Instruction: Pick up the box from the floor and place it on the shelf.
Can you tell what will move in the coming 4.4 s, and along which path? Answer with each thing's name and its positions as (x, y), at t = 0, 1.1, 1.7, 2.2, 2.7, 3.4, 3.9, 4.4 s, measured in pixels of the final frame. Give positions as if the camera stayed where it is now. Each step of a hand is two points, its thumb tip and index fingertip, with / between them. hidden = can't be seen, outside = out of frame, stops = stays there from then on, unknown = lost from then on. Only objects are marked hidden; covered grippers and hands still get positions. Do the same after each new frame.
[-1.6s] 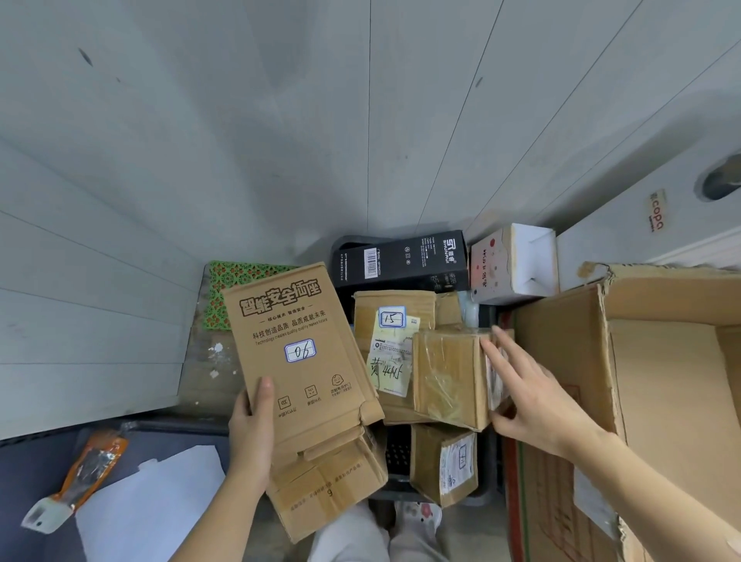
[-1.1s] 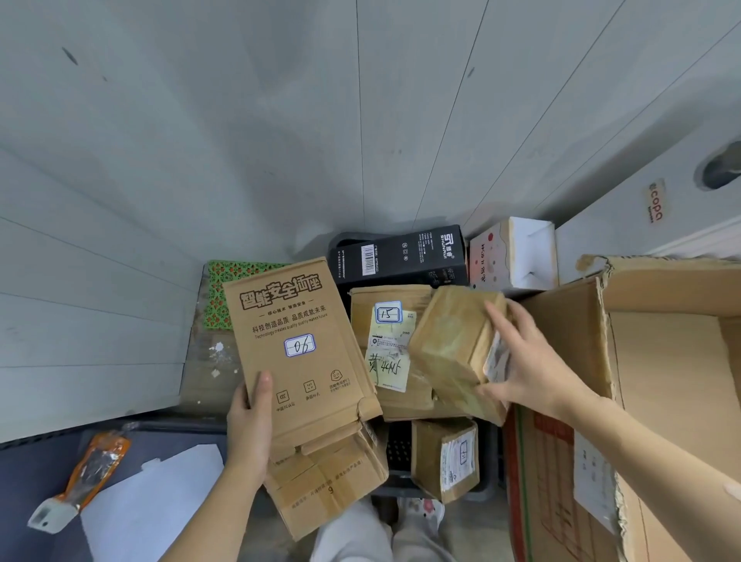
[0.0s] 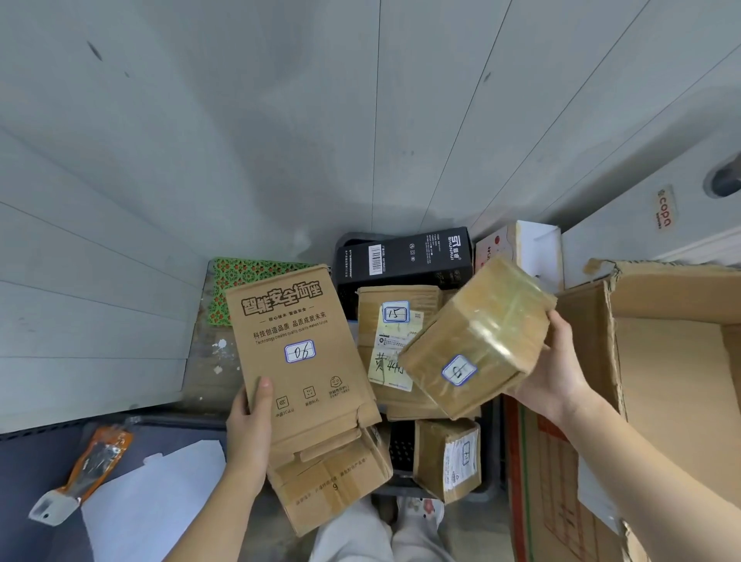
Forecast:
flat printed cardboard box labeled 06: (301, 355) (305, 368) (293, 358) (243, 352) outside hidden hidden hidden
taped cardboard box labeled 10: (478, 338) (448, 329) (471, 331) (485, 311) hidden hidden hidden hidden
left hand: (263, 374)/(267, 374) (267, 385)/(271, 383) (253, 379)/(258, 375) (169, 364)/(189, 364) unknown
right hand: (540, 303)/(488, 309) (481, 311)/(449, 322) (512, 304)/(474, 328) (525, 245)/(499, 329) unknown

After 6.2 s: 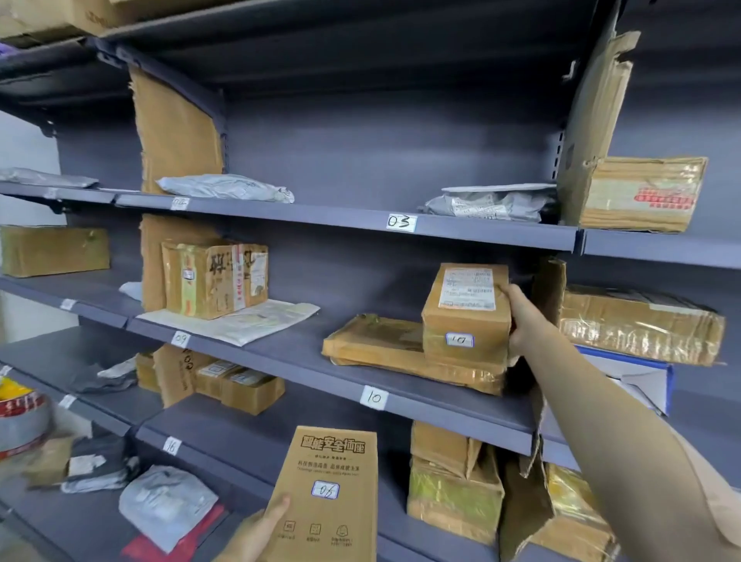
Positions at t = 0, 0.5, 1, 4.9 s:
flat printed cardboard box labeled 06: (325, 501) (331, 468) (334, 444) outside
taped cardboard box labeled 10: (467, 313) (477, 319) (485, 324) hidden

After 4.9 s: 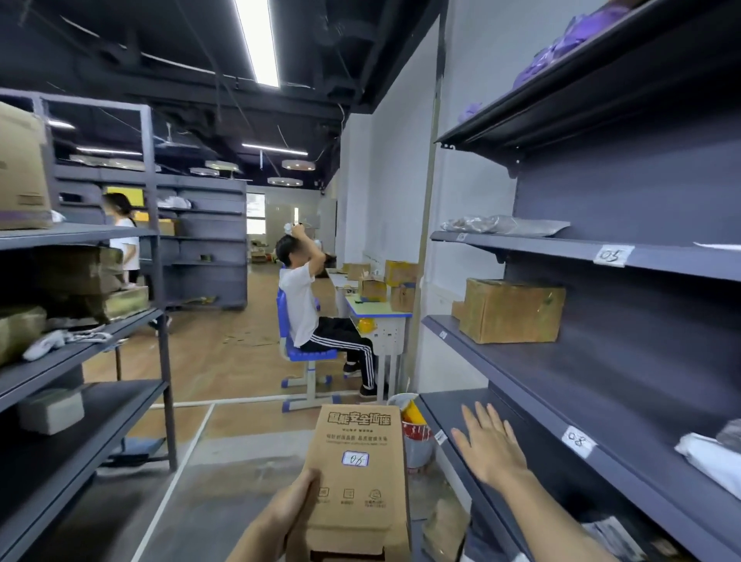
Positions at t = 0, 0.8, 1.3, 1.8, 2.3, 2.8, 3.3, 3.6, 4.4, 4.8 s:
flat printed cardboard box labeled 06: (358, 477) (383, 353) (429, 263) (442, 222) (475, 220) (462, 219) (493, 222) (503, 223) (496, 223) (493, 224)
left hand: (318, 474)/(334, 492) (358, 343)/(366, 352) (410, 254)/(414, 264) (426, 210)/(428, 221) (466, 214)/(463, 215) (465, 223)/(476, 204) (497, 222)/(511, 213) (505, 219)/(522, 211) (504, 219)/(518, 206) (501, 289)/(529, 285)
right hand: (455, 423)/(466, 396) (445, 343)/(464, 330) (475, 314)/(495, 305) (496, 307)/(517, 298) (515, 308)/(539, 299) (523, 314)/(548, 306) (512, 307)/(536, 297) (514, 308)/(538, 298) (512, 322)/(540, 311) (528, 334)/(562, 325)

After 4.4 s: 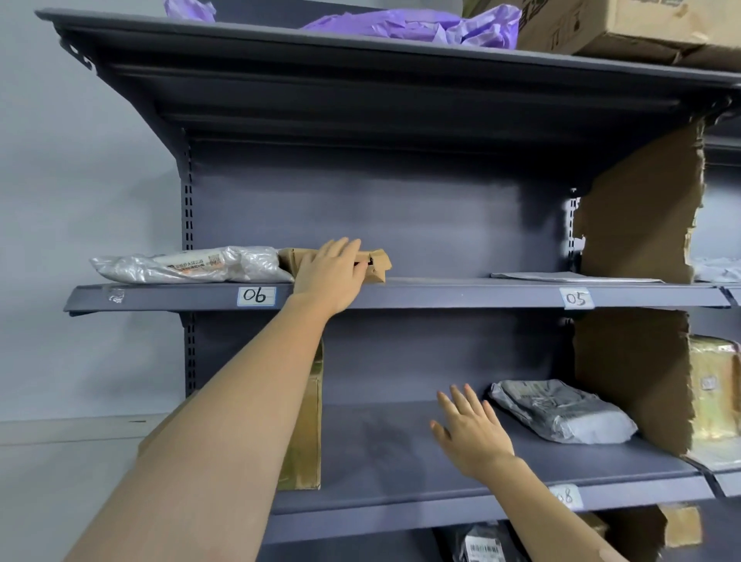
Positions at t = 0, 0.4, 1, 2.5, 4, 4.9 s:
left hand: (360, 258)/(355, 236) (459, 374)/(462, 352) outside outside outside outside
right hand: (431, 415)/(439, 381) (499, 419)/(506, 386) outside unknown

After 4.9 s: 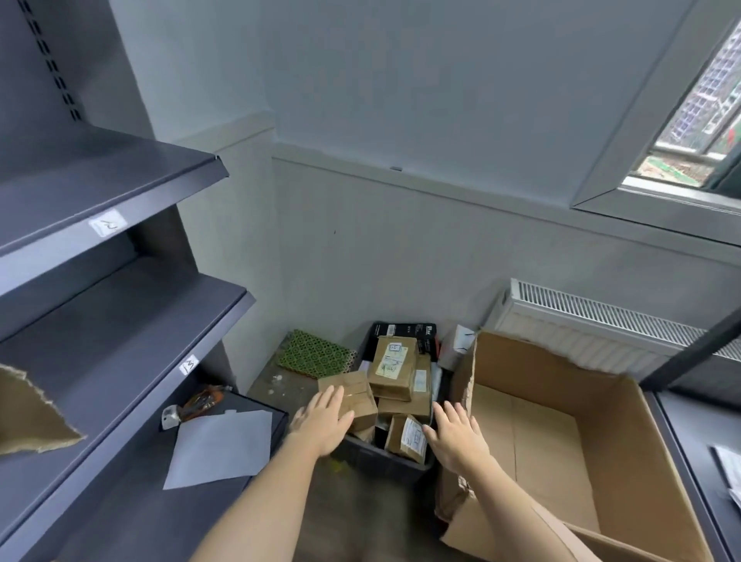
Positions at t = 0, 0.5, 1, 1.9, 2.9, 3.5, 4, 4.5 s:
cardboard box with tree logo labeled 11: (351, 400) (351, 400) (351, 400) (348, 407) (355, 406) (363, 405) (350, 385) (340, 400)
left hand: (350, 407)/(339, 380) (337, 361)/(325, 348) (324, 379)/(311, 376) (316, 384)/(323, 404) (330, 383)/(331, 393) (343, 366)/(348, 396) (340, 368)/(341, 390) (320, 391)/(330, 394)
right hand: (423, 419)/(434, 397) (392, 365)/(400, 352) (388, 372)/(393, 365) (366, 372)/(367, 387) (377, 381)/(363, 389) (376, 378)/(370, 385) (403, 365)/(400, 371) (423, 414)/(417, 414)

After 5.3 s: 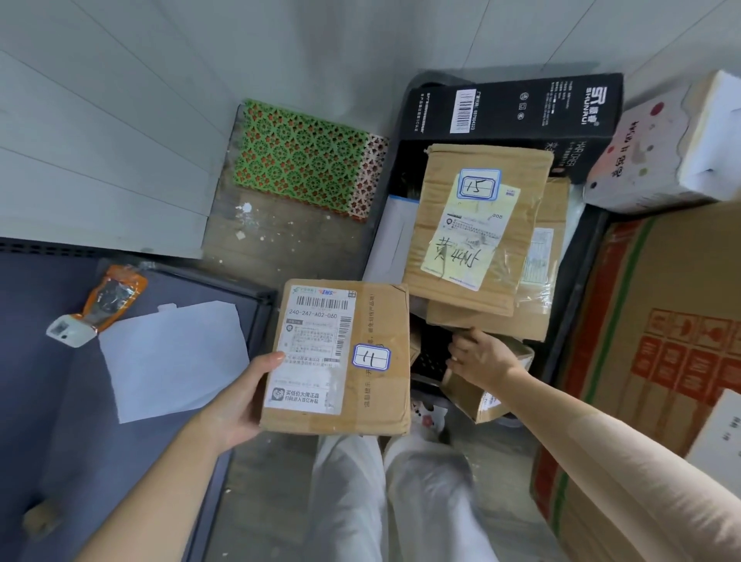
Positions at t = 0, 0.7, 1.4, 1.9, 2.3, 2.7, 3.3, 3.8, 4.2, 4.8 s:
cardboard box with tree logo labeled 11: (338, 357) (316, 339) (322, 320) (272, 361) outside hidden hidden hidden hidden hidden
small cardboard box labeled 14: (489, 380) (648, 278) (543, 246) (711, 339) hidden hidden hidden hidden hidden hidden
left hand: (287, 356)/(313, 356) (254, 335)/(284, 336) (255, 321)/(285, 323) (171, 378)/(219, 363) unknown
right hand: (474, 371)/(444, 352) (539, 269)/(529, 246) (517, 246)/(544, 221) (592, 211)/(569, 209) unknown

